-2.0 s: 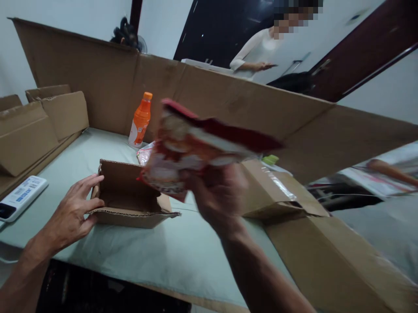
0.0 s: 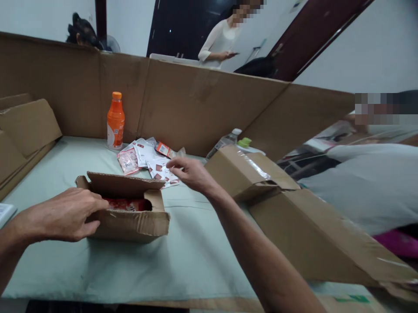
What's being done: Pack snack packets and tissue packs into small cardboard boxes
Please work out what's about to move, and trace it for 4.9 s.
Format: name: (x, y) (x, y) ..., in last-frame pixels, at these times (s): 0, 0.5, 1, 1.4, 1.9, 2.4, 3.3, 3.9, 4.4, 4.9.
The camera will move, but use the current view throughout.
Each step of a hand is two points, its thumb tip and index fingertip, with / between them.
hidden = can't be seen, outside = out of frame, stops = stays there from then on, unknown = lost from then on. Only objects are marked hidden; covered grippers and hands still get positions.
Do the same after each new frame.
red snack bag: (127, 205) (127, 205) (130, 211) (132, 214) (134, 221) (135, 228) (133, 222) (133, 222) (133, 222) hidden
white Super Meal packet: (163, 170) (160, 173) (175, 192) (173, 205) (260, 167) (191, 188) (120, 210) hidden hidden hidden
white Super Meal packet: hidden hidden (166, 170) (166, 170) (166, 170) (166, 170) (149, 178) (126, 190) (121, 209) hidden
right hand: (168, 172)/(162, 172) (163, 177)/(168, 174) (179, 191)/(179, 190) (175, 205)/(173, 202) (227, 191)/(234, 182) (132, 217)/(125, 219) unknown

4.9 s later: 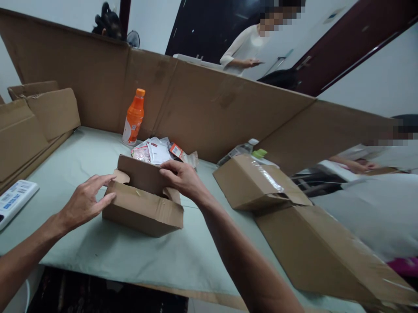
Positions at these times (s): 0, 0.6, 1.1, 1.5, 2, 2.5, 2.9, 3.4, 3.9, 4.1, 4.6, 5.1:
small cardboard box with shiny tape: (144, 200) (137, 194) (273, 230) (294, 234) stops
small cardboard box with barcode flap: (20, 135) hidden hidden hidden (4, 140) (79, 171) (143, 198) stops
orange and clear snack pouch: (183, 155) (183, 155) (183, 155) (183, 155) (183, 155) (183, 155) (183, 155) (185, 151) (208, 223) (217, 240) (204, 235) (237, 257)
left hand: (114, 193)/(117, 177) (117, 186)/(122, 180) (143, 210)/(147, 206) (128, 216)/(136, 209) outside unknown
right hand: (161, 172)/(157, 175) (162, 218)/(152, 189) (291, 249)/(302, 236) (238, 227)/(240, 220) (145, 235)/(142, 217) (150, 228)/(146, 215) (189, 183)/(184, 178) (181, 160)/(185, 157) (223, 235)/(207, 222) (236, 257)/(220, 239) (210, 261)/(209, 230) (250, 261)/(234, 248)

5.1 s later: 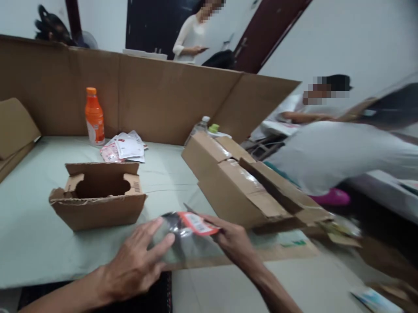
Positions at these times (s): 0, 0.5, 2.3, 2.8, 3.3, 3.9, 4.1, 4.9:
small cardboard box with barcode flap: (101, 198) (105, 201) (120, 204) (117, 203) (117, 204) (116, 207) (119, 211) (116, 203)
orange and clear snack pouch: (189, 226) (102, 152) (115, 208) (115, 208) (115, 208) (115, 208) (115, 208) hidden
white Super Meal packet: hidden hidden (155, 121) (94, 183) (101, 201) (108, 202) (108, 202) hidden
white packet with fine print: (129, 148) (129, 148) (129, 148) (129, 148) (129, 148) (129, 148) (131, 152) (100, 194)
left hand: (151, 257)/(169, 239) (79, 218)/(71, 215) (85, 224)/(96, 223) (85, 226)/(91, 226) (83, 228)/(92, 226) (78, 236)/(102, 217) (79, 241)/(105, 213) (80, 233)/(105, 213)
right hand: (207, 226)/(195, 219) (112, 175)/(113, 179) (160, 132)/(156, 134) (102, 183)/(106, 186) (101, 196)/(100, 191) (138, 142)/(137, 144) (135, 149)/(139, 147) (123, 190)/(112, 196)

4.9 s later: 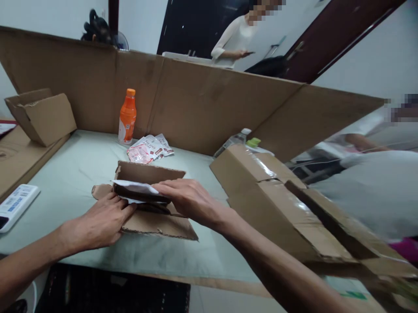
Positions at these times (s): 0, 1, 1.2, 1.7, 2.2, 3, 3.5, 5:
small cardboard box with barcode flap: (149, 202) (148, 199) (150, 197) (145, 198) (153, 203) (218, 167) stops
small plain cardboard box: (46, 117) (46, 117) (46, 117) (46, 117) (46, 117) (46, 117) (49, 124) (144, 201)
left hand: (116, 224)/(139, 210) (116, 211)/(118, 182) (115, 203)/(123, 179) (114, 196)/(125, 184) (127, 198)/(141, 185) (108, 211)/(116, 198) (40, 129)/(28, 111) (104, 214)/(116, 208)
right hand: (162, 191)/(149, 195) (157, 168)/(155, 174) (159, 168)/(157, 173) (162, 203)/(154, 179) (177, 247)/(165, 212) (213, 175)/(219, 165) (156, 208)/(155, 198) (139, 155)/(142, 156)

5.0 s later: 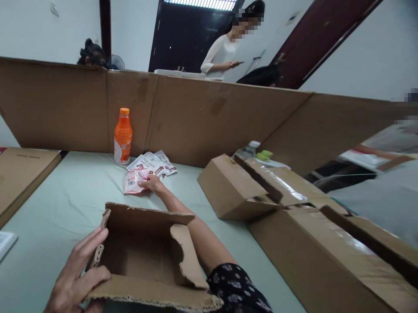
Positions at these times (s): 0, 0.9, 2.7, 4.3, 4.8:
small plain cardboard box: (149, 256) hidden (162, 290) (161, 271) (161, 276)
pink snack packet: (136, 181) (141, 273) (161, 277) stops
white Super Meal packet: (149, 165) (149, 165) (182, 186) (150, 258) (150, 258)
white packet with fine print: hidden hidden (149, 167) (149, 167) (167, 166)
left hand: (94, 287)/(110, 280) (104, 307)/(116, 286) (122, 286)/(132, 301) (125, 289)/(133, 292) unknown
right hand: (139, 179)/(142, 180) (161, 257)/(154, 261) (200, 209)/(204, 203) (174, 171)/(170, 172) unknown

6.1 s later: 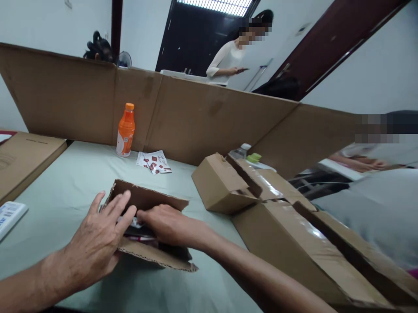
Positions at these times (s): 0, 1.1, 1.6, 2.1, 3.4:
white packet with fine print: (137, 226) (151, 222) hidden hidden hidden
white Super Meal packet: (158, 163) (176, 152) (153, 205) hidden hidden
left hand: (115, 243)/(131, 217) (125, 255)/(144, 229) unknown
right hand: (155, 229)/(146, 228) (176, 155)/(173, 158) (172, 216)/(166, 222) unknown

